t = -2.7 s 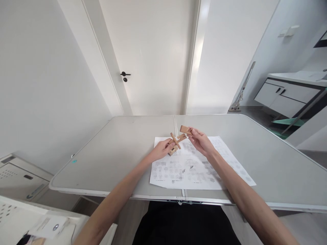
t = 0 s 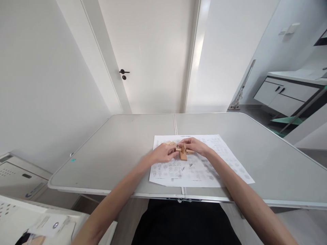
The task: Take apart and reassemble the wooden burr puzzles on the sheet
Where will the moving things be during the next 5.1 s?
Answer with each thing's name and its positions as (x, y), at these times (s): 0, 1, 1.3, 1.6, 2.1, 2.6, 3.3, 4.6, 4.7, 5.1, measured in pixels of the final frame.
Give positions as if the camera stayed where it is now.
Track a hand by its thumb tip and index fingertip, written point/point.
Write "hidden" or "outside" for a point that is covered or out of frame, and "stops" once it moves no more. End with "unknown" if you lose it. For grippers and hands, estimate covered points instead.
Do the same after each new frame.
dark wooden burr puzzle: (183, 152) (177, 148) (179, 140) (193, 129) (209, 130) (210, 131) stops
light wooden slotted piece: hidden hidden hidden hidden hidden hidden hidden (166, 145) (166, 145) (165, 135)
left hand: (178, 153)/(174, 156) (174, 143)/(174, 146) (167, 135)/(169, 137) (166, 135)/(167, 138) (171, 143)/(170, 141) (169, 142)/(169, 141) (165, 140)/(168, 139) (172, 152)/(169, 141) (172, 151)/(169, 141) (166, 135)/(166, 134)
right hand: (179, 145)/(179, 148) (181, 143)/(180, 147) (182, 137)/(186, 141) (194, 128)/(197, 132) (210, 126)/(211, 132) (203, 128)/(206, 129) (173, 155)/(173, 138) (179, 147)/(177, 134) (179, 145)/(178, 133) (179, 143)/(179, 132)

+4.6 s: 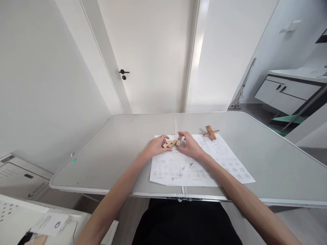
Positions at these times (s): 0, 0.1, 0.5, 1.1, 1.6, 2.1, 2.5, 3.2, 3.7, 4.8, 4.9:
light wooden burr puzzle: (172, 144) (172, 144) (172, 144) (172, 144) (172, 144) (172, 144) (172, 144) (168, 131) (167, 132) (173, 136) (174, 136)
light wooden slotted piece: (166, 144) (166, 144) (166, 135) (167, 135) (167, 136) (167, 140) stops
left hand: (172, 151)/(169, 141) (172, 150)/(169, 141) (166, 134)/(167, 134) (164, 131)/(166, 136) (164, 131)/(166, 137) (168, 140)/(167, 140) (170, 141)/(168, 140) (167, 132)/(169, 137) (165, 129)/(167, 138) (176, 141)/(178, 144) (175, 141)/(178, 144)
right hand: (179, 146)/(177, 133) (179, 145)/(178, 132) (179, 143)/(179, 131) (176, 146)/(176, 134) (174, 146)/(174, 135) (179, 139)/(182, 130) (179, 139)/(181, 130) (180, 138)/(183, 130) (176, 142)/(179, 133) stops

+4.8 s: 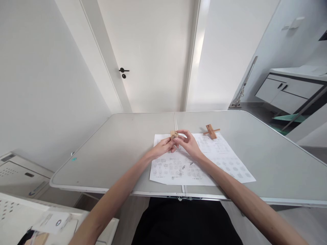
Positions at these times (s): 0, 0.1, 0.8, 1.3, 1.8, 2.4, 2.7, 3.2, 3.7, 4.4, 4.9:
light wooden burr puzzle: (173, 135) (173, 135) (173, 135) (172, 138) (171, 139) (173, 137) (172, 136) (174, 139) (174, 140) (156, 129) (164, 131)
left hand: (176, 140)/(178, 144) (175, 140)/(178, 143) (178, 141)/(180, 143) (177, 145)/(179, 149) (175, 144)/(176, 150) (176, 142)/(175, 147) (175, 141)/(177, 146) (177, 145)/(179, 149) (179, 147)/(177, 153) (163, 129)/(164, 132) (169, 133)/(171, 137)
right hand: (176, 139)/(178, 133) (176, 139)/(178, 133) (177, 139)/(178, 134) (175, 139)/(173, 134) (174, 140)/(172, 137) (176, 138)/(175, 133) (178, 136)/(173, 133) (178, 136)/(175, 138) (177, 136)/(175, 139) (174, 146)/(171, 138) (174, 146)/(171, 143)

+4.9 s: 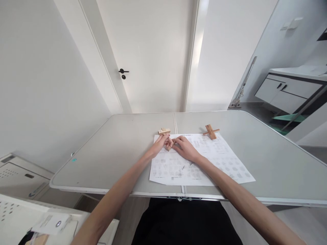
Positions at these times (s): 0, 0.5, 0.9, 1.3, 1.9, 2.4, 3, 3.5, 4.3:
light wooden burr puzzle: (164, 131) (163, 128) (169, 132) (170, 135) (171, 134) (173, 133) (175, 132) (198, 132) (201, 133)
light wooden slotted piece: (170, 142) (173, 139) (175, 137) (176, 136) hidden hidden hidden hidden hidden
left hand: (169, 133)/(171, 137) (162, 129)/(168, 133) (168, 134)/(168, 139) (174, 139)/(169, 142) (175, 139)/(171, 143) (173, 137)/(172, 140) (171, 135)/(173, 138) (171, 136)/(172, 140) (174, 139)/(174, 143)
right hand: (174, 146)/(171, 143) (177, 141)/(176, 139) (177, 138)/(175, 136) (177, 140)/(174, 139) (178, 140)/(175, 135) (178, 138)/(177, 137) (180, 133)/(179, 140) (195, 130)/(197, 133) (179, 136)/(181, 139)

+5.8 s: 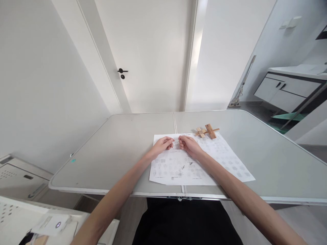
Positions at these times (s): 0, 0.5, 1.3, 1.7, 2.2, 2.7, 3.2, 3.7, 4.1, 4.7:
dark wooden burr puzzle: (211, 131) (211, 131) (211, 131) (211, 131) (211, 131) (211, 131) (211, 131) (210, 130) (210, 129) (204, 119)
right hand: (178, 137)/(180, 140) (178, 137)/(180, 140) (178, 137)/(180, 140) (178, 137)/(180, 140) (178, 137)/(180, 140) (178, 137)/(180, 140) (193, 128)/(193, 134) (208, 125)/(206, 132) (209, 127)/(209, 133) (200, 122)/(199, 130)

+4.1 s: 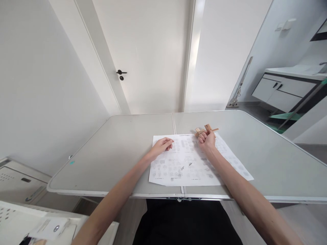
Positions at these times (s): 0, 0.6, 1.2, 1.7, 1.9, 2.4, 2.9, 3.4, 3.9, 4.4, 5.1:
dark wooden burr puzzle: (209, 129) (203, 120) (172, 134) (169, 136) (170, 137) (170, 140) (170, 141) (171, 138) (172, 138) (173, 141) (172, 143)
left hand: (173, 141)/(174, 144) (173, 141)/(174, 144) (165, 132)/(176, 135) (171, 138)/(171, 134) (174, 141)/(171, 134) (174, 147)/(170, 133) (177, 149)/(172, 133) (177, 147)/(170, 130) (177, 145)/(172, 133) (178, 149)/(172, 134) (178, 151)/(173, 138)
right hand: (208, 127)/(208, 133) (199, 122)/(198, 131) (173, 140)/(176, 149) (172, 144)/(174, 152) (178, 136)/(179, 148) (175, 138)/(182, 147) (176, 138)/(181, 145) (177, 137)/(181, 144) (180, 133)/(176, 137) (177, 136)/(177, 143) (177, 138)/(178, 144)

